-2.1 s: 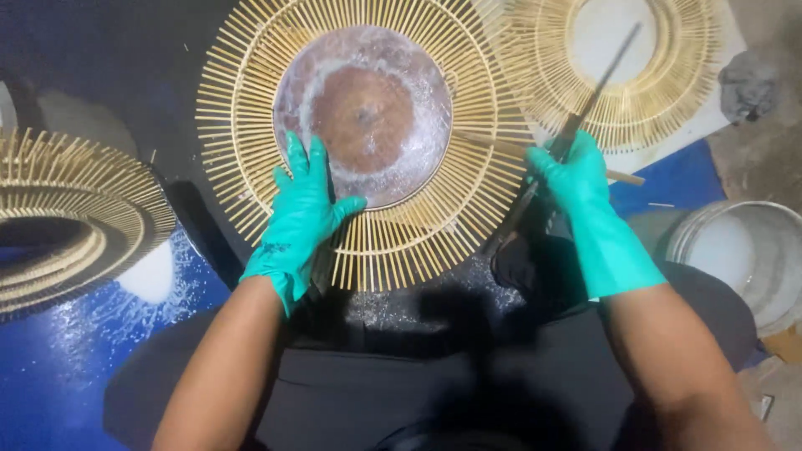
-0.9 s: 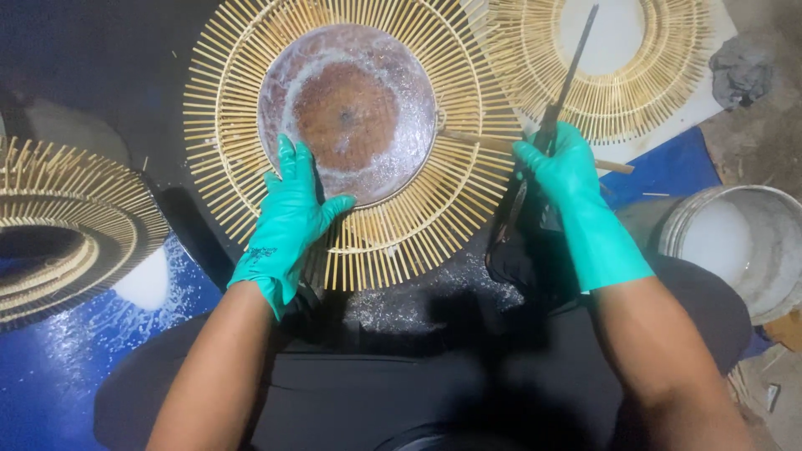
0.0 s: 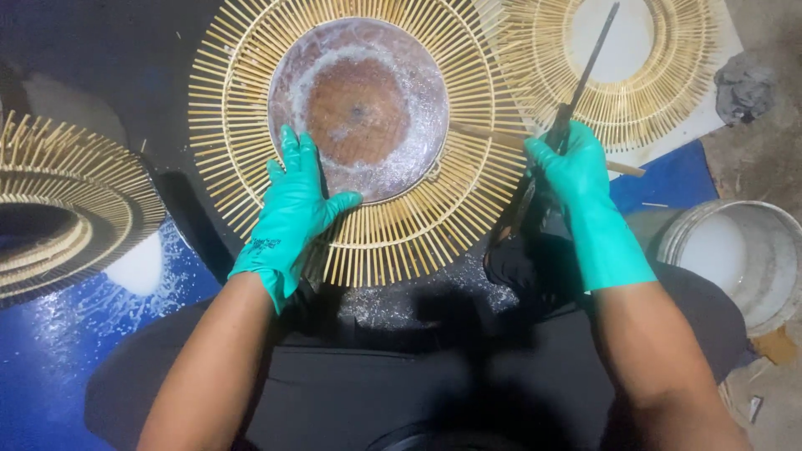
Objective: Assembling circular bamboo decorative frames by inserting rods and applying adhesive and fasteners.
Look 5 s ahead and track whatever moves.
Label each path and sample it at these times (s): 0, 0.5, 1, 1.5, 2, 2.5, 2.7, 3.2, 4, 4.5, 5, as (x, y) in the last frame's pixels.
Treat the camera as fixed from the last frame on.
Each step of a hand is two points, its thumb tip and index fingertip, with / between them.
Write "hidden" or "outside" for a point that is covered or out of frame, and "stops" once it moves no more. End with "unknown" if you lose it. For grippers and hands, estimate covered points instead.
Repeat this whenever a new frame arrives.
long dark flat metal bar: (560, 125) (561, 121) (611, 170) (630, 199) (623, 191) (636, 172) (636, 138) (565, 143) (610, 164) (640, 152) (563, 141)
thin bamboo stick: (546, 149) (548, 147) (533, 163) (550, 187) (551, 183) (560, 166) (588, 150) (546, 161) (542, 164) (565, 167) (541, 160)
left hand: (357, 202)/(301, 132) (352, 202)/(299, 133) (350, 199)/(304, 138) (347, 201)/(302, 132) (334, 200)/(308, 133) (346, 203)/(306, 136) (336, 201)/(310, 142) (355, 210)/(308, 134) (350, 206)/(300, 135) (341, 204)/(304, 132) (352, 204)/(298, 133)
right hand: (530, 143)/(543, 142) (532, 141)/(545, 140) (556, 155)/(570, 146) (538, 178)/(541, 171) (534, 178)/(537, 169) (548, 170)/(550, 161) (574, 147)/(581, 147) (528, 156)/(540, 159) (540, 161)/(536, 160) (546, 151)/(545, 152) (529, 153)/(539, 157)

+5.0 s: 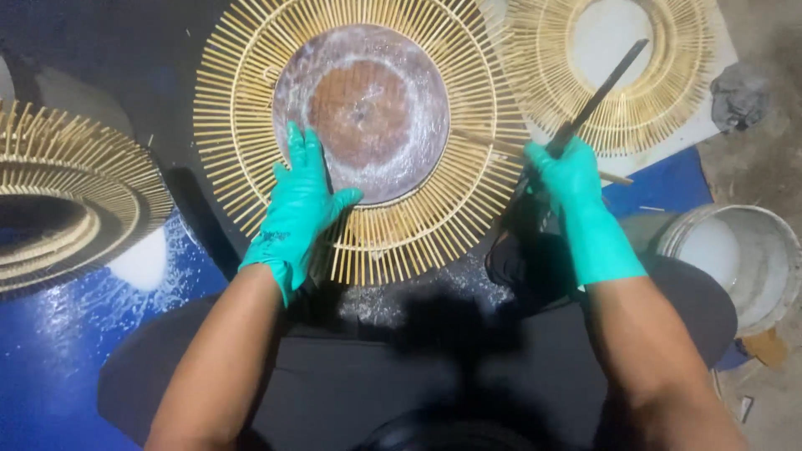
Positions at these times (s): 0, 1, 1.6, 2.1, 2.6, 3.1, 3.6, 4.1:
round bamboo sunburst frame with brown backing disc: (361, 114) (357, 116) (361, 114) (369, 129) (368, 116) (359, 124) stops
long dark flat metal bar: (563, 138) (532, 262) (539, 242) (533, 251) (536, 250) (545, 158) (551, 198) (539, 255)
thin bamboo stick: (541, 157) (524, 235) hidden hidden (549, 244) (531, 169) (527, 167) hidden
left hand: (357, 199)/(305, 130) (363, 196)/(308, 129) (355, 196)/(319, 127) (350, 195)/(323, 125) (351, 192)/(328, 126) (365, 194)/(312, 127) stops
right hand: (529, 150)/(539, 154) (533, 224)/(505, 213) (532, 203)/(504, 198) (531, 211)/(508, 205) (539, 216)/(520, 209) (520, 166)/(553, 133) (540, 175)/(540, 163) (538, 228)/(531, 221)

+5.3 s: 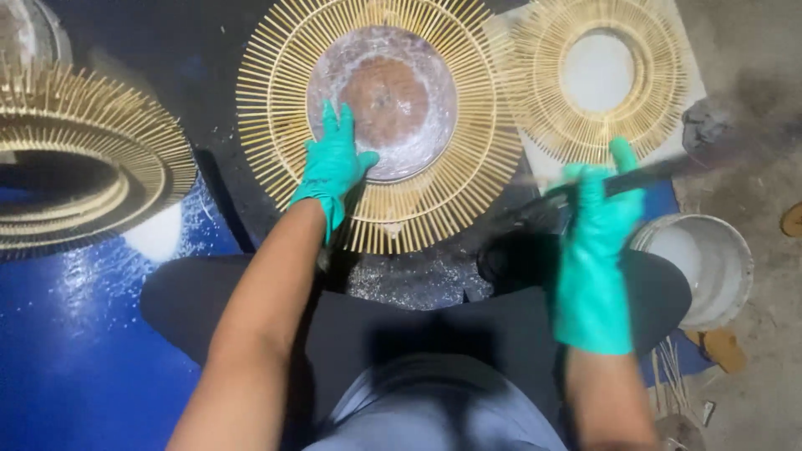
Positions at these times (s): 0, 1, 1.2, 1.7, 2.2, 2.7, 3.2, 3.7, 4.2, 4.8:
long dark flat metal bar: (627, 180) (552, 148) (577, 151) (548, 149) (562, 147) (561, 137) (587, 163) (553, 159) (570, 147) (561, 154)
thin bamboo stick: hidden (537, 172) (559, 169) (541, 168) (553, 169) (545, 162) (563, 178) (544, 177) (556, 169) (543, 165)
left hand: (376, 159)/(343, 101) (376, 160)/(348, 99) (378, 156)/(345, 99) (389, 165)/(346, 96) (385, 167)/(345, 102) (380, 163)/(347, 97) (384, 170)/(350, 105) (383, 169)/(353, 100) (379, 171)/(344, 102) (387, 171)/(352, 96)
right hand: (589, 167)/(614, 148) (528, 155)/(537, 167) (545, 151)/(552, 160) (523, 155)/(537, 163) (535, 152)/(548, 162) (541, 139)/(547, 148) (554, 162)/(561, 166) (525, 161)/(534, 170) (540, 151)/(550, 164) (542, 150)/(545, 156)

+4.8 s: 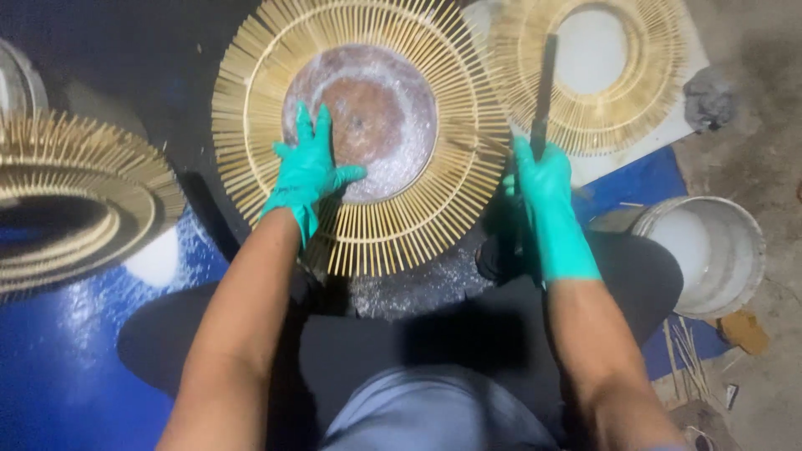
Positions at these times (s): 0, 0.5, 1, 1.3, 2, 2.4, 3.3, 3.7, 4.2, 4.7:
round bamboo sunburst frame with brown backing disc: (358, 123) (350, 115) (354, 120) (362, 132) (353, 107) (349, 102) (349, 104) (354, 97) (352, 109) (345, 102)
long dark flat metal bar: (538, 144) (509, 239) (513, 231) (528, 240) (560, 111) (534, 104) (490, 235) (496, 221) (567, 144) (495, 127)
thin bamboo stick: (520, 157) (509, 241) (525, 243) (535, 207) (555, 130) (526, 128) (489, 215) (498, 215) (547, 161) (491, 148)
left hand: (363, 179)/(320, 107) (361, 172)/(311, 105) (359, 177)/(317, 106) (354, 173)/(326, 112) (338, 168)/(318, 121) (354, 182)/(314, 115) (348, 179)/(316, 116) (339, 169)/(317, 114) (330, 170)/(316, 128) (404, 175)/(397, 160)
right hand: (517, 142)/(522, 147) (505, 209)/(483, 217) (510, 207)/(484, 208) (528, 192)/(503, 199) (532, 119)/(553, 115) (510, 123)/(535, 115) (486, 208)/(470, 218) (497, 208)/(480, 218) (541, 141)/(546, 134) (478, 125)/(489, 119)

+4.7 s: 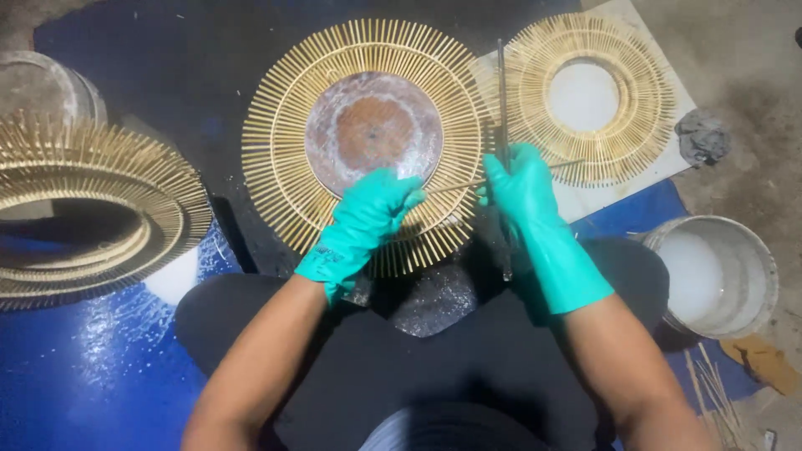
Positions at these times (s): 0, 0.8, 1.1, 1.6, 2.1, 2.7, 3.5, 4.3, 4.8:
round bamboo sunburst frame with brown backing disc: (373, 134) (357, 130) (360, 136) (360, 137) (360, 142) (366, 142) (368, 137) (368, 128) (375, 136)
long dark flat metal bar: (504, 160) (526, 156) (558, 167) (538, 175) (549, 170) (558, 167) (547, 157) (552, 180) (592, 156)
thin bamboo stick: (501, 178) (521, 174) (526, 173) (509, 182) (521, 178) (526, 173) (517, 167) (505, 173) (514, 175)
left hand: (422, 199)/(417, 185) (385, 197)/(359, 149) (372, 201)/(342, 145) (368, 203)/(345, 145) (357, 202)/(332, 155) (357, 202)/(333, 154) (364, 203)/(334, 149) (369, 206)/(337, 147) (357, 210)/(341, 162)
right hand: (489, 158)/(498, 154) (500, 163)/(511, 163) (533, 172)/(540, 182) (515, 181)/(523, 191) (524, 174)/(533, 185) (531, 172)/(539, 184) (526, 165)/(530, 174) (497, 171)/(496, 173) (533, 166)/(535, 169)

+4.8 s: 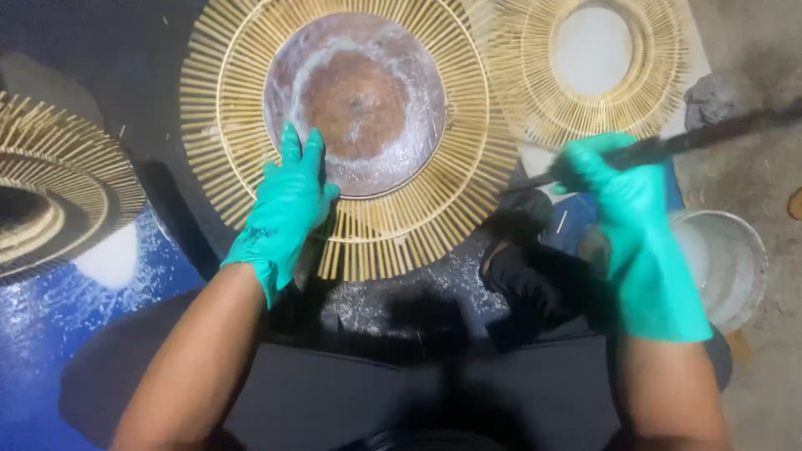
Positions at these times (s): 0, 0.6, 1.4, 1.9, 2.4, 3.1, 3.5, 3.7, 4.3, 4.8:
round bamboo sunburst frame with brown backing disc: (356, 104) (353, 113) (356, 114) (348, 119) (347, 114) (347, 121) (349, 127) (348, 126) (352, 123) (341, 115)
long dark flat metal bar: (645, 152) (582, 145) (582, 147) (585, 139) (599, 141) (624, 129) (570, 156) (578, 148) (574, 147) (604, 138)
thin bamboo stick: (534, 164) (537, 157) (539, 161) (541, 152) (552, 155) (560, 141) (531, 166) (539, 166) (534, 162) (538, 148)
left hand: (336, 197)/(313, 135) (351, 205)/(305, 128) (353, 201)/(298, 127) (334, 199)/(294, 129) (337, 202)/(293, 123) (315, 199)/(297, 141) (339, 212)/(292, 131) (335, 211)/(291, 129) (339, 208)/(294, 125) (334, 205)/(287, 123)
right hand: (564, 159)/(564, 161) (543, 151)/(557, 160) (543, 156)/(551, 164) (547, 147)/(555, 161) (551, 154)/(558, 160) (564, 140)/(570, 145) (534, 162)/(543, 173) (540, 158)/(548, 169) (537, 155)/(545, 162) (537, 139)/(540, 138)

